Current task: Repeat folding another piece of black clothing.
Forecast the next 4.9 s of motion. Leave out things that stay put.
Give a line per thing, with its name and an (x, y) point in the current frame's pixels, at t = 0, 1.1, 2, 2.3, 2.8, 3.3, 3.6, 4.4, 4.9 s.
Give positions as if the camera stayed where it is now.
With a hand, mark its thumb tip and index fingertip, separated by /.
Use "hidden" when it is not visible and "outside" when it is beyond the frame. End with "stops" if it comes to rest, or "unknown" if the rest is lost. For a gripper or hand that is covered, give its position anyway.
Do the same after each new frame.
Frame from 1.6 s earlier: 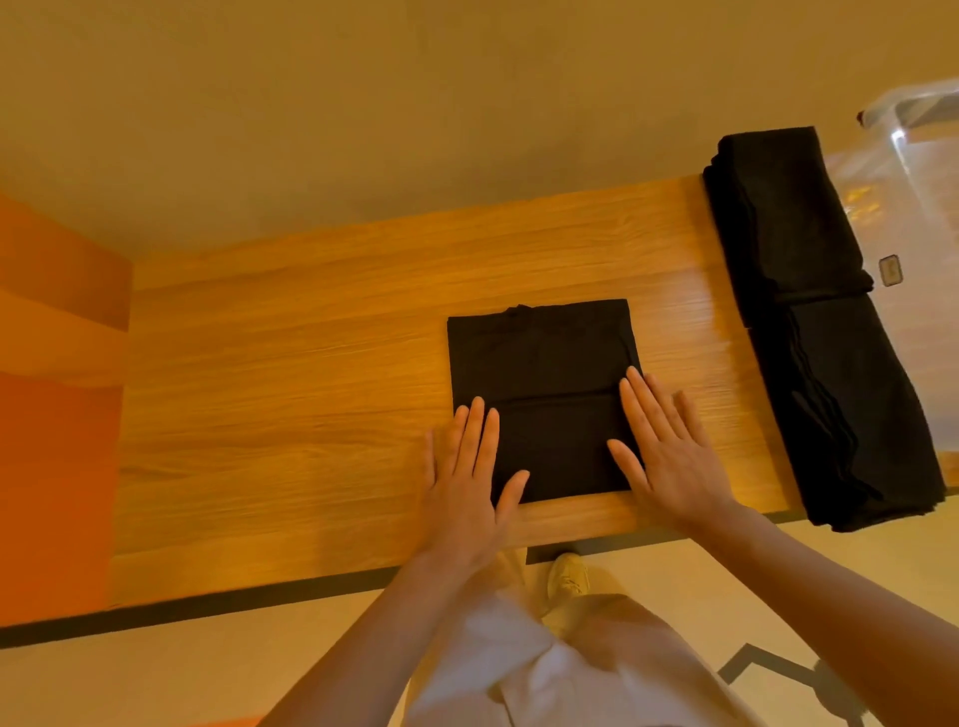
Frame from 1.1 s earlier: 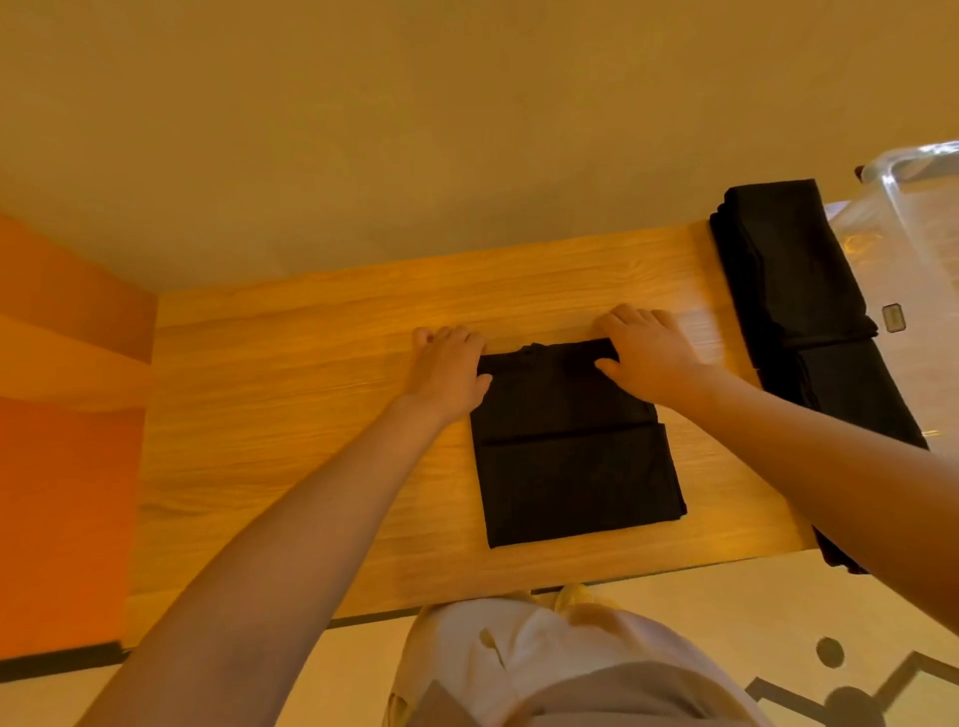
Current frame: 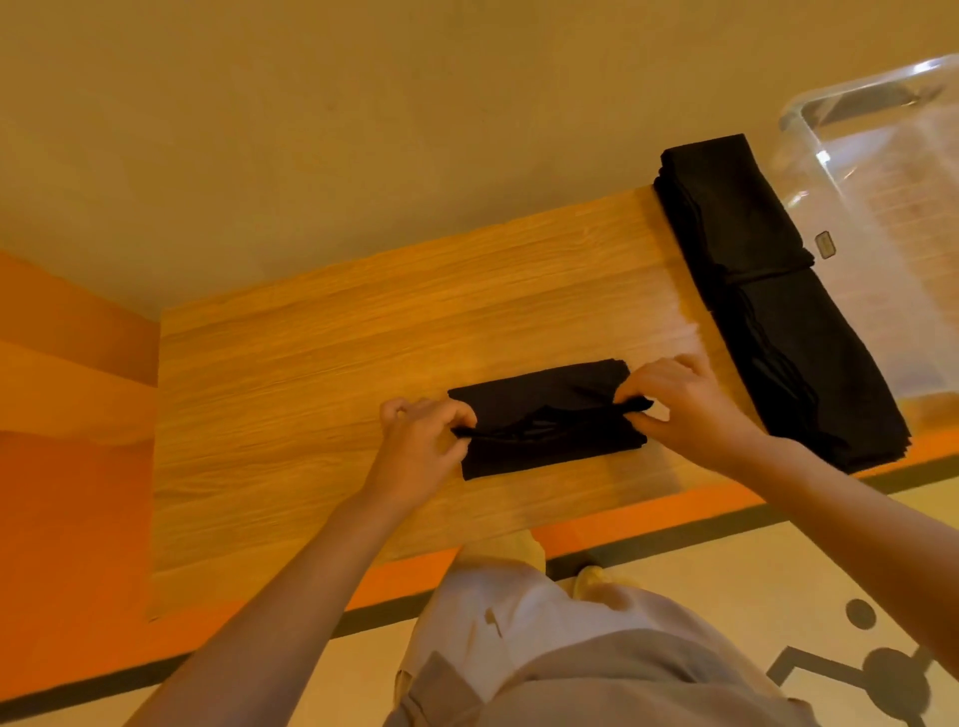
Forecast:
black garment: (545, 417) (549, 427) (561, 420) (615, 387) (822, 365) (834, 361) (832, 366) (832, 366) hidden
stack of folded black clothes: (814, 369) (814, 369) (814, 369) (814, 369) (814, 369) (814, 369) (814, 369) (802, 379) (788, 391)
left hand: (468, 437)/(477, 424) (488, 444)/(472, 391) (497, 399)/(500, 387) (553, 343)/(556, 324) (783, 285)/(789, 270) (805, 272)/(811, 237) (822, 345)/(834, 314) (813, 353)/(841, 312) (795, 378)/(820, 330)
right hand: (631, 425)/(616, 407) (620, 432)/(624, 377) (631, 413)/(636, 401) (687, 413)/(699, 407) (913, 431)/(935, 425) (912, 433)/(949, 453) (850, 400)/(880, 382) (770, 412)/(855, 377) (762, 448)/(840, 396)

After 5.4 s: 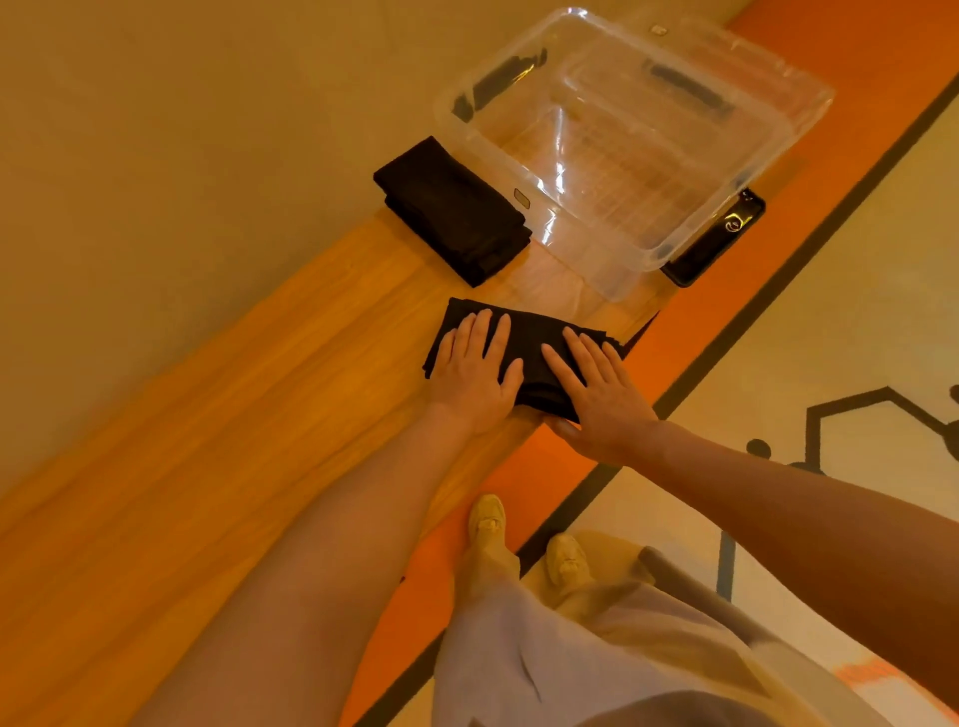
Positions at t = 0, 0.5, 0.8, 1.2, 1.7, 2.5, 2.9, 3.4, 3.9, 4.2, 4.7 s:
stack of folded black clothes: (523, 357) (450, 437) (413, 468) (385, 466) (390, 454) (389, 454) (365, 439) (329, 403) (378, 237) (477, 94) (556, 78)
left hand: (514, 358)/(498, 311) (444, 440)/(406, 406) (411, 478)/(367, 455) (381, 475)/(342, 446) (343, 473)/(310, 484) (361, 461)/(328, 459) (348, 445)/(310, 433) (323, 414)/(274, 395) (376, 259)/(313, 229) (462, 118)/(413, 83) (524, 79)/(486, 77)
right hand: (543, 415)/(546, 342) (491, 471)/(460, 405) (463, 487)/(418, 429) (435, 485)/(392, 416) (415, 424)/(448, 372) (405, 425)/(428, 387) (386, 412)/(396, 372) (360, 389)/(359, 327) (409, 231)/(396, 164) (500, 92)/(497, 22) (578, 55)/(574, 27)

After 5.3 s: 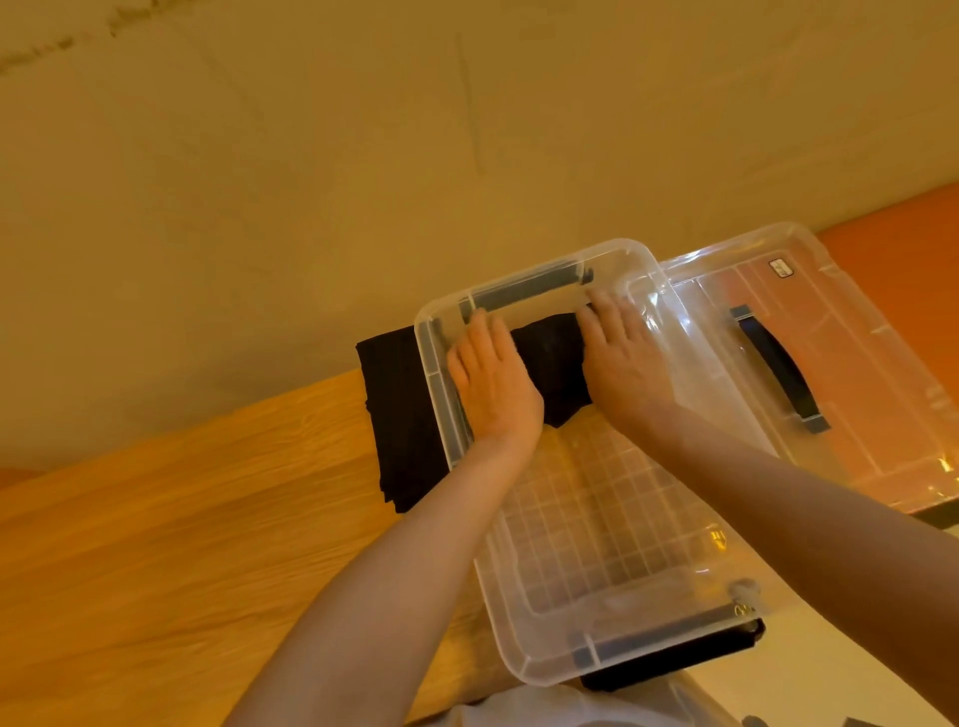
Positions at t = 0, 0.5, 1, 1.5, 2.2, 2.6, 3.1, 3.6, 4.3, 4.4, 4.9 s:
stack of folded black clothes: (408, 417) (408, 417) (408, 417) (408, 417) (411, 409) (363, 428) (233, 499) (200, 544) (234, 541) (233, 543) (215, 537)
left hand: (513, 373)/(487, 313) (551, 377)/(540, 337) (524, 378)/(510, 326) (388, 418)/(394, 373) (406, 408)/(425, 371) (358, 438)/(363, 395) (242, 510)/(214, 479) (149, 568)/(117, 553) (183, 564)/(179, 556) (185, 561)/(182, 547) (194, 555)/(156, 514)
right hand: (597, 355)/(585, 310) (570, 360)/(570, 320) (526, 361)/(537, 333) (381, 443)/(394, 404) (385, 470)/(415, 422) (355, 492)/(371, 440) (268, 531)/(252, 489) (221, 516)/(239, 477) (249, 513)/(310, 481) (248, 517)/(303, 489) (232, 529)/(239, 482)

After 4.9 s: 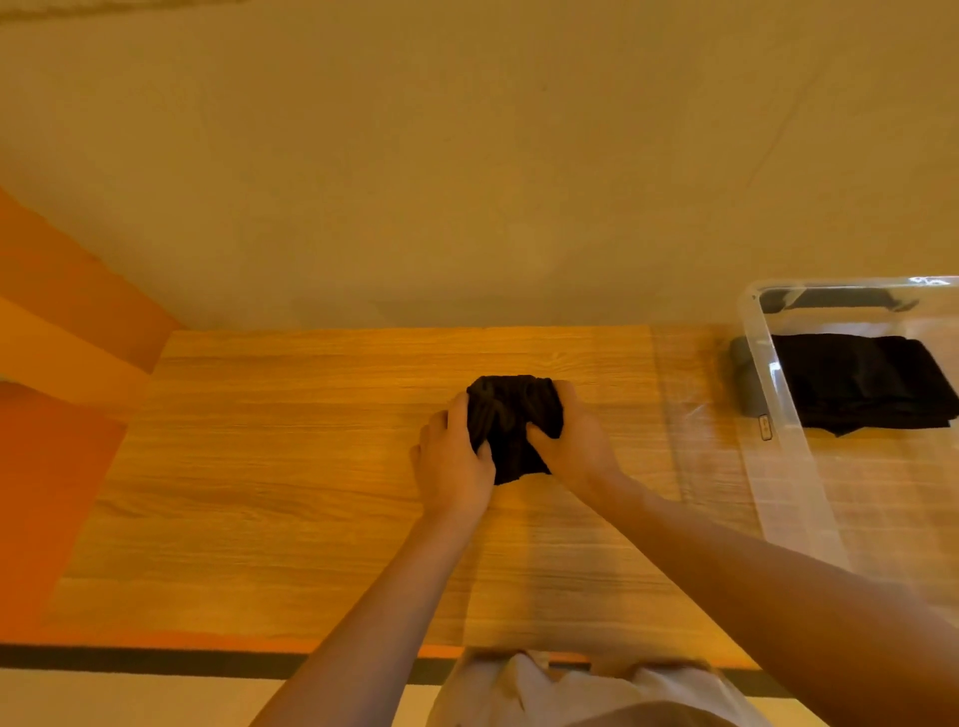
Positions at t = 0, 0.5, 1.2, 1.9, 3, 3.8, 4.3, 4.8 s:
stack of folded black clothes: (512, 424) (719, 331) (900, 460) (873, 468) (754, 481) stops
left hand: (482, 434)/(458, 387) (690, 361)/(666, 301) (856, 433)/(802, 405) (860, 480)/(893, 410) (938, 472)/(927, 418) outside outside outside
right hand: (528, 422)/(539, 384) (737, 338)/(764, 285) outside (924, 467)/(935, 422) outside outside outside outside

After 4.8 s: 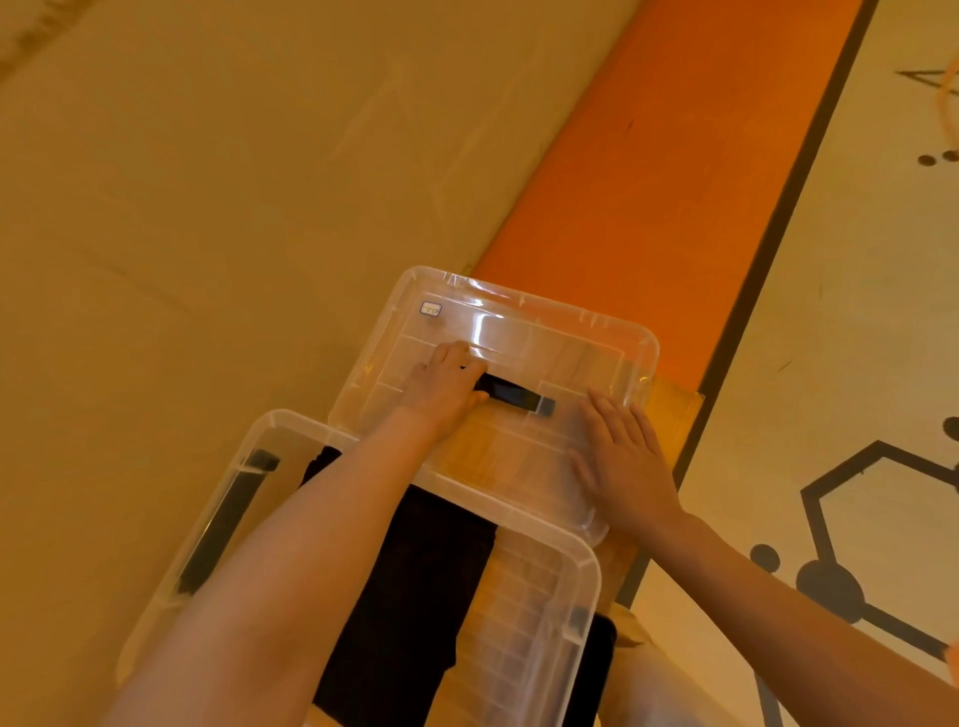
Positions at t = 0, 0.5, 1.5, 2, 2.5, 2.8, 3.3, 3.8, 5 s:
stack of folded black clothes: (321, 465) (321, 465) (321, 465) (321, 465) (321, 465) (321, 465) (258, 598) outside outside
stack of folded black clothes: (408, 607) (408, 607) (408, 607) (408, 607) (408, 607) (408, 607) (376, 611) outside outside
clear plastic storage box: (375, 600) (375, 600) (375, 600) (375, 600) (375, 600) (390, 616) (347, 611) outside outside
clear lid with black handle: (494, 390) (519, 361) (376, 429) (352, 589) (353, 654) (354, 655) (308, 648) outside outside
left hand: (484, 388)/(479, 361) (491, 356)/(503, 328) (353, 427)/(342, 373) (337, 575)/(337, 519) (317, 684)/(339, 574) (328, 651)/(338, 571) (294, 665)/(278, 596) outside outside
right hand: (569, 444)/(585, 398) (609, 425)/(619, 383) (508, 497)/(513, 445) (479, 655)/(473, 630) outside/(473, 701) outside/(471, 691) (459, 687)/(416, 622) (298, 722)/(286, 659) outside/(242, 636)

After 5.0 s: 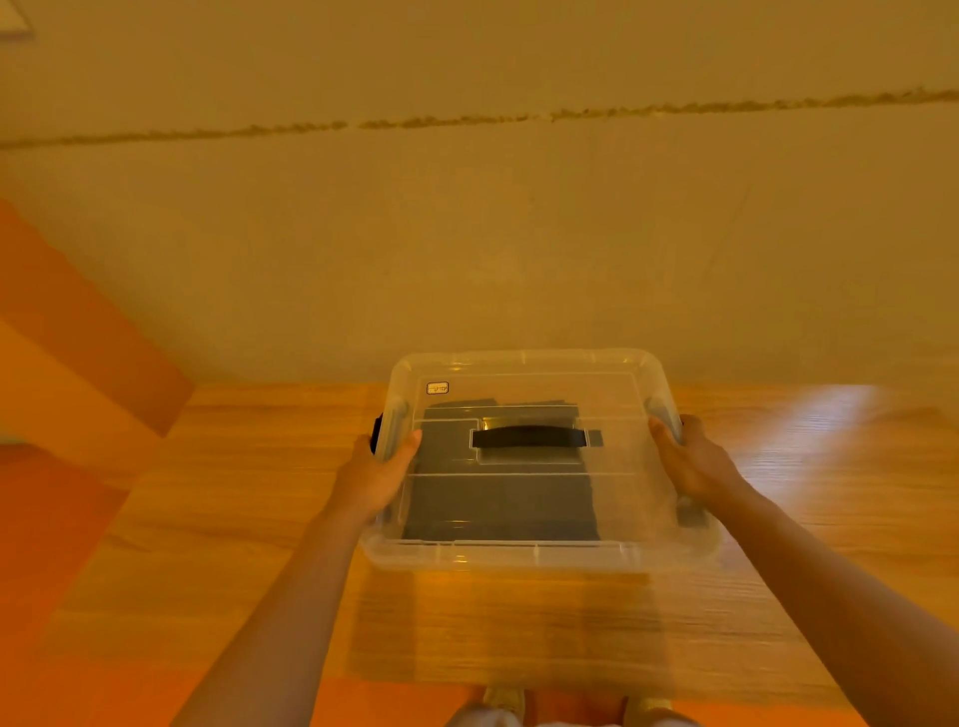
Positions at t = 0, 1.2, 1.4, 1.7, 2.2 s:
left hand: (418, 429)/(377, 434) (399, 436)/(376, 432) (398, 434)/(381, 431) (430, 437)/(405, 406) (529, 468)/(498, 414)
right hand: (649, 413)/(671, 418) (674, 443)/(684, 418) (669, 449)/(667, 408) (640, 450)/(652, 427) (569, 484)/(573, 431)

